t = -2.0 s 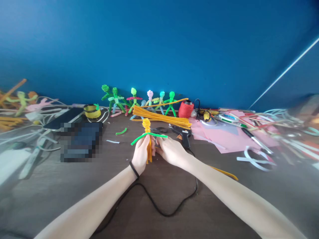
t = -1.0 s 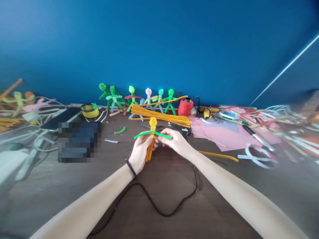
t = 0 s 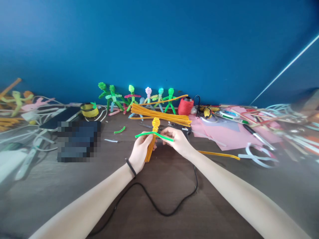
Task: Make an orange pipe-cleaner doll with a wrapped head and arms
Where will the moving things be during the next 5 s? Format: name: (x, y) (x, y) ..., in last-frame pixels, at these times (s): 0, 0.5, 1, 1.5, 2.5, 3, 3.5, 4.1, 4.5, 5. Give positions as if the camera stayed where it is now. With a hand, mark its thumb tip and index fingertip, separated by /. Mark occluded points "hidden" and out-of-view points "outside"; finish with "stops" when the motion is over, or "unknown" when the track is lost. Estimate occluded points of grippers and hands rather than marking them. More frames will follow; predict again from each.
orange pipe-cleaner doll with green arms: (154, 136) (154, 137) (155, 138) (159, 142) (169, 168) (167, 164) (155, 154) (152, 136) (149, 131) (147, 128)
single orange pipe cleaner: (205, 153) (210, 155) (211, 156) (169, 137) (175, 139) (200, 134) (199, 135) (163, 141) (159, 141) (164, 139)
left hand: (154, 135)/(154, 137) (154, 136)/(153, 138) (155, 137)/(153, 139) (159, 141)/(157, 148) (173, 166)/(170, 167) (168, 160)/(167, 164) (158, 146)/(155, 150) (154, 133)/(152, 137) (149, 132)/(150, 133) (148, 128)/(148, 129)
right hand: (159, 138)/(160, 137) (159, 138)/(162, 138) (159, 139)/(161, 138) (165, 142)/(164, 140) (169, 147)/(172, 146) (162, 149)/(165, 153) (161, 146)/(162, 151) (165, 143)/(167, 149) (163, 145)/(162, 148) (168, 142)/(165, 144)

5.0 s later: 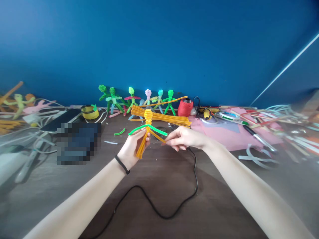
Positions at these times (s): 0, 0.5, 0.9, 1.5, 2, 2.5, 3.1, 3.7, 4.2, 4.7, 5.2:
orange pipe-cleaner doll with green arms: (147, 130) (157, 137) (167, 159) (170, 173) (155, 142) (145, 130) (152, 133) (157, 137) (158, 140) stops
single orange pipe cleaner: (164, 141) (169, 136) (167, 142) (195, 133) (199, 133) (158, 139) (164, 138) (162, 141) (163, 142) (165, 138) (165, 139)
left hand: (147, 130)/(147, 131) (158, 138)/(155, 141) (168, 158)/(166, 158) (171, 172)/(172, 172) (158, 142)/(157, 145) (144, 130)/(145, 129) (152, 134)/(154, 132) (156, 139)/(157, 134) (158, 139)/(159, 139) (158, 142)/(159, 142) (158, 140)/(156, 141)
right hand: (168, 144)/(165, 146) (172, 137)/(171, 140) (169, 141)/(168, 141) (159, 152)/(162, 154) (159, 147)/(164, 150) (161, 141)/(162, 144) (167, 140)/(167, 140) (161, 145)/(163, 140) (165, 143)/(165, 143) (167, 137)/(168, 138) (168, 138)/(167, 139)

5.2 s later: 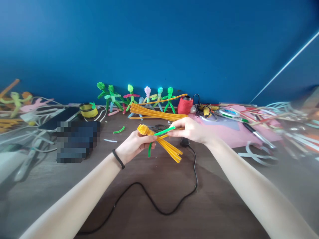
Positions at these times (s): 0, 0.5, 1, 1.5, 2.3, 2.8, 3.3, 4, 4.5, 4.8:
orange pipe-cleaner doll with green arms: (159, 138) (161, 142) (157, 133) (155, 131) (152, 133) (157, 135) (157, 132) (152, 132) (155, 136) (158, 138)
single orange pipe cleaner: (165, 136) (164, 137) (194, 135) (195, 147) (201, 153) (162, 132) (196, 142) (191, 145) (161, 134) (161, 134)
left hand: (157, 138)/(156, 138) (160, 144)/(159, 144) (157, 135)/(155, 134) (155, 132)/(155, 131) (155, 134)/(153, 133) (157, 136)/(157, 135) (157, 133)/(157, 133) (152, 132)/(149, 133) (155, 136)/(152, 139) (157, 137)/(155, 139)
right hand: (167, 136)/(166, 136) (165, 133)/(165, 134) (162, 137)/(163, 143) (157, 136)/(153, 136) (155, 143)/(155, 148) (164, 130)/(165, 136) (159, 139)/(154, 138) (154, 145)/(155, 149) (163, 134)/(160, 138) (163, 133)/(157, 133)

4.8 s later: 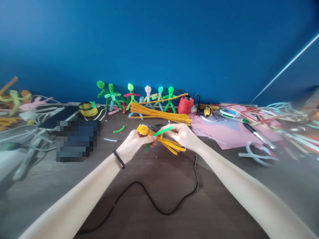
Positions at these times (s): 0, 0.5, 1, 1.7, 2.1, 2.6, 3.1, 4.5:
orange pipe-cleaner doll with green arms: (159, 137) (156, 131) (152, 128) (157, 136) (159, 136) (156, 131) stops
single orange pipe cleaner: (162, 134) (197, 143) (190, 143) (160, 135) (162, 135) (190, 143) (159, 137) (154, 138)
left hand: (157, 137)/(156, 138) (156, 132)/(156, 132) (153, 129)/(150, 129) (157, 136)/(155, 139) (158, 136)/(158, 137) (156, 131)/(155, 131) (155, 133)/(150, 139) (154, 130)/(151, 134)
right hand: (164, 133)/(157, 133) (161, 139)/(154, 136) (156, 144)/(152, 144) (162, 134)/(159, 135) (162, 135)/(158, 139) (158, 138)/(151, 138) (159, 141)/(160, 148) (154, 146)/(150, 142)

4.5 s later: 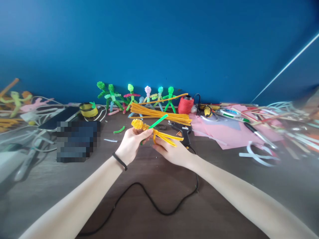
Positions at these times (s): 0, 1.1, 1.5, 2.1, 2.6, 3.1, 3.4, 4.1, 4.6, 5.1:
orange pipe-cleaner doll with green arms: (154, 131) (158, 137) (160, 137) (157, 131) (160, 134) (157, 131) (157, 135) (165, 144) (164, 140) (158, 132)
single orange pipe cleaner: (155, 138) (160, 134) (162, 136) (159, 133) (163, 135) (157, 137) (160, 137) (168, 144) (168, 141) (159, 134)
left hand: (154, 131)/(151, 135) (159, 138)/(155, 142) (160, 138)/(157, 140) (155, 132)/(154, 131) (156, 134)/(153, 131) (153, 133)/(150, 131) (153, 136)/(152, 135) (161, 145)/(160, 142) (161, 142)/(160, 137) (154, 134)/(152, 132)
right hand: (154, 146)/(150, 142) (163, 133)/(159, 137) (164, 134)/(157, 135) (161, 140)/(162, 148) (160, 138)/(165, 148) (158, 144)/(158, 148) (161, 139)/(160, 142) (166, 141)/(163, 142) (165, 145)/(162, 152) (157, 147)/(158, 153)

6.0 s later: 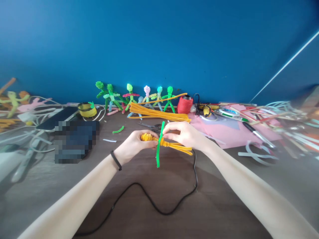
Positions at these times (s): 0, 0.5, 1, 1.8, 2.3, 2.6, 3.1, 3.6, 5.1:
orange pipe-cleaner doll with green arms: (162, 143) (165, 146) (165, 142) (156, 136) (162, 142) (163, 144) (156, 130) (157, 136) (157, 132)
single orange pipe cleaner: (165, 142) (168, 146) (168, 142) (158, 137) (163, 142) (166, 145) (159, 130) (160, 136) (160, 133)
left hand: (159, 143)/(159, 139) (161, 147)/(161, 143) (160, 144)/(160, 139) (152, 137)/(152, 137) (158, 144)/(158, 141) (159, 145)/(159, 141) (154, 133)/(152, 130) (154, 136)/(154, 136) (154, 134)/(151, 132)
right hand: (163, 137)/(163, 138) (164, 138)/(160, 138) (163, 141)/(161, 148) (160, 140)/(157, 142) (164, 136)/(160, 137) (164, 141)/(161, 144) (158, 142)/(157, 146) (161, 139)/(163, 143) (162, 141)/(166, 148)

